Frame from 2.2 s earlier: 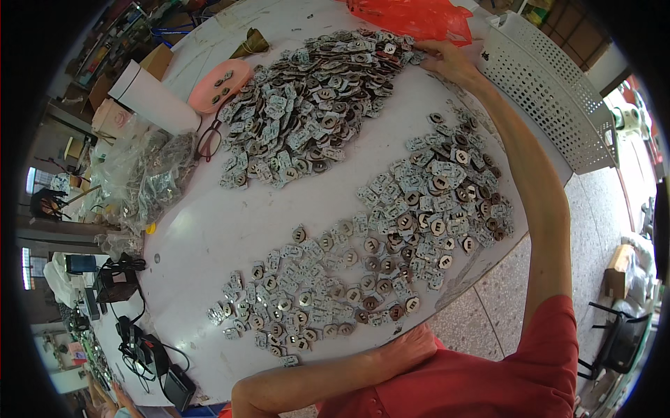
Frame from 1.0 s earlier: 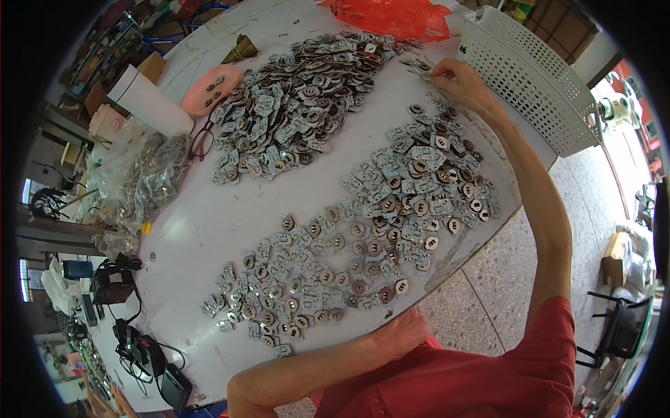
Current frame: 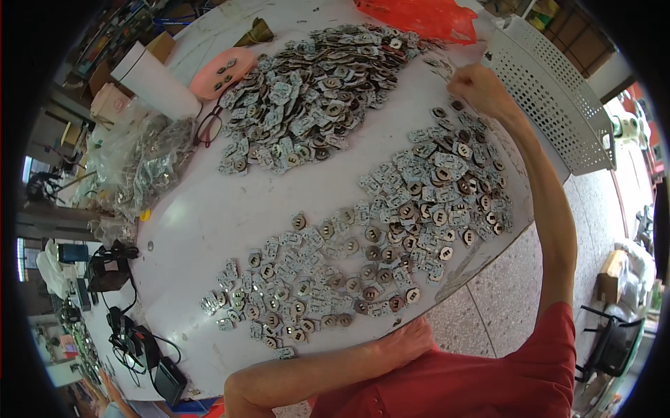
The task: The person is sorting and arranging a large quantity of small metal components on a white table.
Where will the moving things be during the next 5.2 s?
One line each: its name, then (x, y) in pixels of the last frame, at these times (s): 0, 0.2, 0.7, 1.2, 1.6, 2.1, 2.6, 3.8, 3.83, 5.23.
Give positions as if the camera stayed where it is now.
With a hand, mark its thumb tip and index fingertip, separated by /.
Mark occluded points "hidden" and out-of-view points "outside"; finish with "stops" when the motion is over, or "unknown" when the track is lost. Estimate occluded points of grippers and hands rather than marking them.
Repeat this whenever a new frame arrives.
white perforated plastic basket: (549, 96) (549, 96) (549, 96) (549, 96) (549, 96) (549, 96) (549, 96) (549, 96) (549, 96) (597, 229)
small metal buckle piece: hidden hidden (442, 44) (459, 77) hidden hidden hidden hidden hidden hidden
left hand: (411, 333)/(409, 327) (415, 332)/(412, 326) (418, 333)/(412, 330) (413, 332)/(410, 328) (411, 332)/(409, 327) (418, 335)/(412, 333) (412, 329)/(408, 325) (416, 386)/(432, 371) (410, 392)/(426, 376) (423, 372)/(436, 361)
right hand: (450, 86)/(451, 83) (433, 63)/(435, 60) (443, 48)/(442, 41) (469, 81)/(466, 81) (454, 89)/(454, 84) (432, 50)/(431, 42) (462, 64)/(461, 61) (583, 153)/(570, 152) (587, 158)/(574, 159) (597, 301)/(591, 292)

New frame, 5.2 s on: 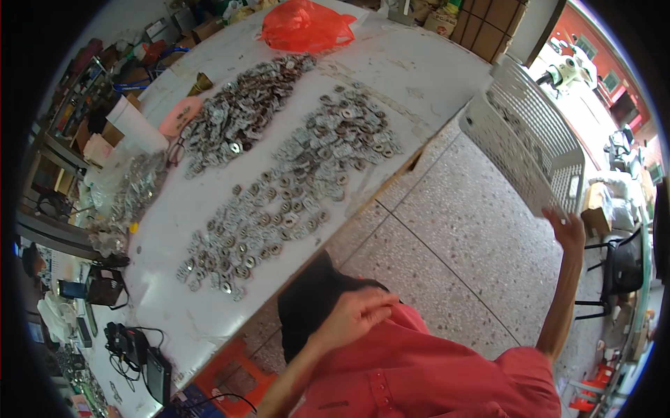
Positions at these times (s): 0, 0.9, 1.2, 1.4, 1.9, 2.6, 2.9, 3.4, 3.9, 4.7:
white perforated plastic basket: (526, 141) (424, 228) (409, 227) (396, 233) (375, 254) (381, 250) (379, 250) (374, 257) (379, 254) (366, 272)
spread batch of small metal components: (298, 178) (298, 178) (298, 178) (298, 178) (298, 178) (298, 181) (305, 186) (288, 199) (288, 195) (278, 227)
left hand: (386, 314)/(395, 299) (376, 253)/(370, 251) (358, 274)/(340, 261) (340, 281)/(322, 268) (319, 309)/(312, 289) (320, 307)/(312, 291) (319, 307)/(313, 289) (325, 308)/(320, 286) (322, 314)/(316, 291) (314, 326)/(305, 305)
right hand: (566, 211)/(556, 207) (497, 244)/(486, 236) (487, 222)/(478, 219) (474, 203)/(470, 203) (401, 115)/(401, 92) (341, 103)/(336, 96) (354, 124)/(351, 110) (383, 214)/(374, 183) (334, 116)/(332, 94) (334, 196)/(320, 169)

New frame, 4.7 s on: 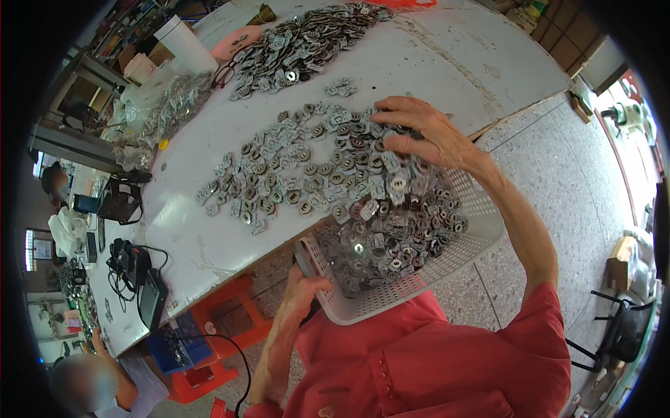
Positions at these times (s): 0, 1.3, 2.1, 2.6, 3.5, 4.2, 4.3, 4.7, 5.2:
white perforated plastic basket: (398, 240) (377, 253) (370, 257) (370, 252) (364, 263) (375, 254) (375, 254) (366, 263) (369, 262)
spread batch of small metal components: (319, 167) (284, 178) (268, 180) (266, 194) (320, 203) (339, 222) (345, 227) (351, 250) (352, 257)
left hand: (328, 283)/(324, 258) (317, 299)/(315, 277) (314, 305)/(306, 284) (315, 300)/(313, 281) (310, 301)/(310, 285) (316, 301)/(311, 283) (311, 299)/(311, 286) stops
right hand: (388, 149)/(378, 119) (358, 207)/(337, 164) (297, 173)/(286, 138) (236, 234)/(216, 207) (348, 243)/(322, 190) (243, 173)/(232, 143) (247, 185)/(234, 156) (335, 271)/(306, 232) (365, 275)/(346, 238)

